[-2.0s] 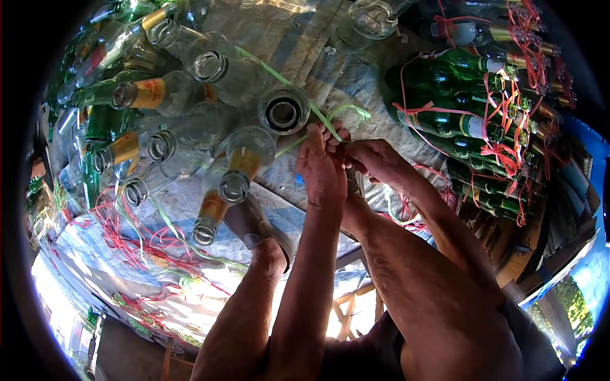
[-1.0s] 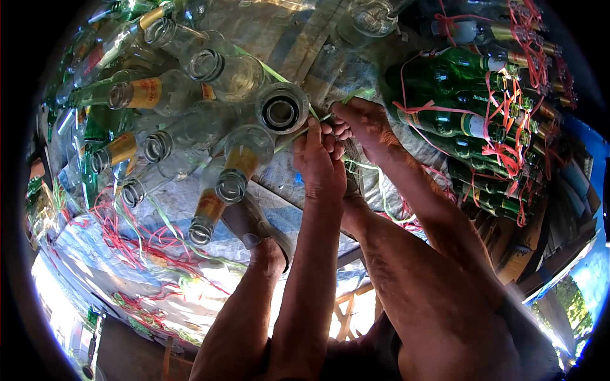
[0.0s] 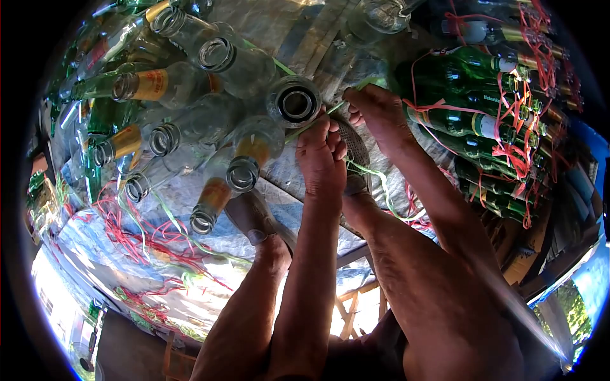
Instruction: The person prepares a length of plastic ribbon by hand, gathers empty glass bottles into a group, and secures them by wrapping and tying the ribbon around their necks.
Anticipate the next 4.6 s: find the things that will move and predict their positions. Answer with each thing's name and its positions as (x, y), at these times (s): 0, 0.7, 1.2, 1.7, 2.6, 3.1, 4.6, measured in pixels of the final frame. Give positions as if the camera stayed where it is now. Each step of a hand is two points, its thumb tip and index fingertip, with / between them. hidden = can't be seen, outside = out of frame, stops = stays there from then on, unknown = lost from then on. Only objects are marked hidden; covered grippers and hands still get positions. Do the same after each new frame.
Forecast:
light green plastic ribbon: (330, 110) (322, 108) (318, 97) (319, 102) (327, 108) (318, 102) (322, 97)
left hand: (327, 118)/(324, 109) (327, 113)/(332, 118) (323, 110)/(329, 116) (322, 110)/(325, 116) (321, 112)/(323, 118) (315, 113)/(306, 122) (313, 115)/(303, 127)
right hand: (346, 93)/(350, 104) (325, 91)/(331, 104) (325, 103)/(326, 109) (329, 105)/(323, 111) (354, 75)/(345, 74) (314, 52)/(307, 50) (325, 45)/(319, 46)

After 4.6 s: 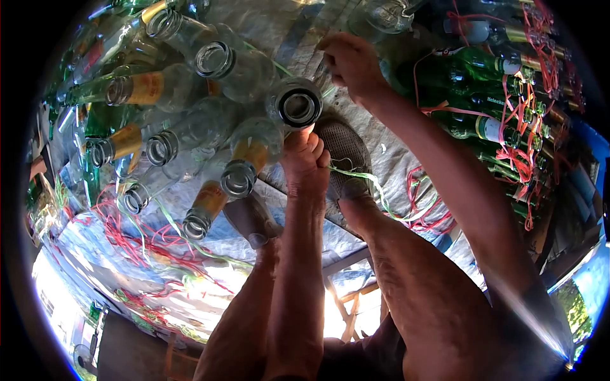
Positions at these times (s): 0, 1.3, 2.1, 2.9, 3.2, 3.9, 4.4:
light green plastic ribbon: (322, 99) (343, 113) (323, 120) (331, 118) (337, 136) (336, 140) (331, 133)
left hand: (313, 118)/(303, 129) (321, 115)/(329, 113) (315, 120)/(323, 119) (319, 115)/(326, 117) (320, 116)/(331, 120) (321, 124)/(325, 130) (312, 129)/(316, 133)
right hand: (326, 46)/(319, 47) (359, 104)/(356, 112) (318, 59)/(317, 65) (359, 95)/(351, 98) (364, 112)/(356, 116) (321, 117)/(325, 123) (320, 116)/(321, 120)

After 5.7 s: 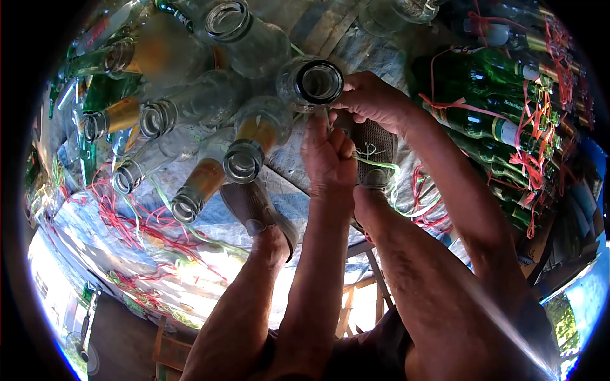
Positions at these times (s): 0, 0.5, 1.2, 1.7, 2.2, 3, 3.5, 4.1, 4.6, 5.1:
left hand: (317, 112)/(322, 117) (327, 115)/(331, 112) (328, 111)/(331, 108) (329, 108)/(334, 108) (329, 113)/(336, 114) (333, 107)/(329, 107) stops

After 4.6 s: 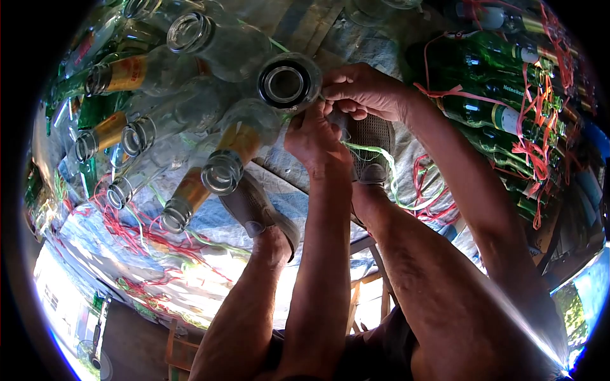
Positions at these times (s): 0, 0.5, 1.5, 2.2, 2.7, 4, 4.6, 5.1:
light green plastic ribbon: (322, 97) (324, 101) (325, 103) (325, 103) (326, 100) (325, 107) (323, 110) (310, 155)
left hand: (321, 97)/(318, 101) (320, 100)/(321, 105) (319, 103)/(320, 110) (319, 103)/(313, 112) (317, 99)/(314, 110) (316, 108)/(311, 124) (315, 117)/(318, 122) (339, 156)/(350, 158)
right hand: (325, 95)/(319, 97) (324, 91)/(326, 102) (329, 96)/(329, 106) (326, 93)/(330, 97) (332, 96)/(333, 104) (317, 67)/(317, 77) (316, 66)/(310, 74) (326, 138)/(330, 143)

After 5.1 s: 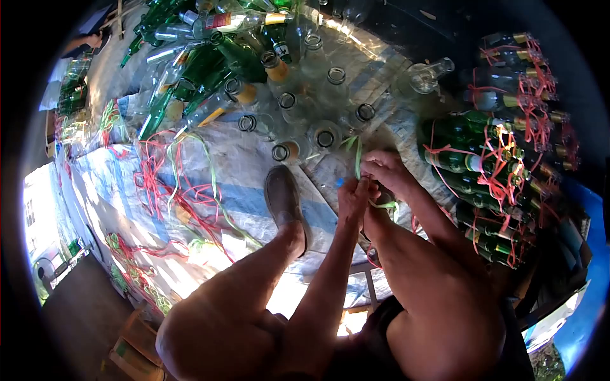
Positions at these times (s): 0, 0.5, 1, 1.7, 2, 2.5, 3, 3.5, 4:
light green plastic ribbon: (357, 157) (365, 160) (382, 177) (372, 170) (375, 170) (354, 179) stops
left hand: (367, 176)/(372, 181) (379, 207)/(379, 209) (338, 180)/(312, 158) (341, 146)/(329, 133) (341, 150)/(327, 138) (341, 157)/(330, 142) (338, 161)/(325, 149) (336, 159)/(323, 146) (332, 154)/(319, 144)
right hand: (362, 161)/(363, 167) (369, 192)/(367, 190) (396, 229)/(416, 216) (405, 270)/(407, 263) (405, 270)/(406, 264) (409, 269)/(408, 265) (375, 126)/(370, 108) (271, 71)/(257, 51) (263, 74)/(260, 58)

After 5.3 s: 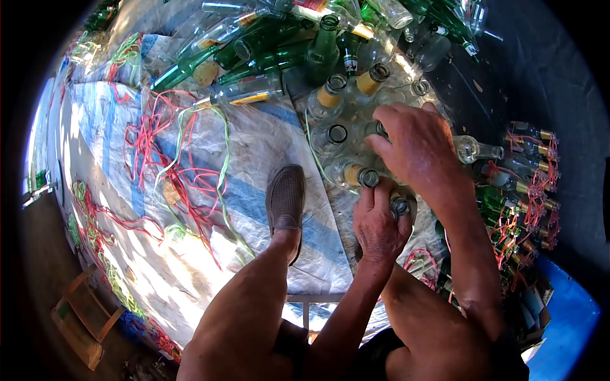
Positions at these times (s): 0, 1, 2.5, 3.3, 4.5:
unlabelled clear glass bottle: (464, 150) (464, 150) (529, 181) (472, 188) (415, 165)
right hand: (377, 139)/(384, 123) (377, 133)/(386, 113) (583, 205)/(583, 200) (537, 223)/(547, 192) (421, 170)/(433, 156)

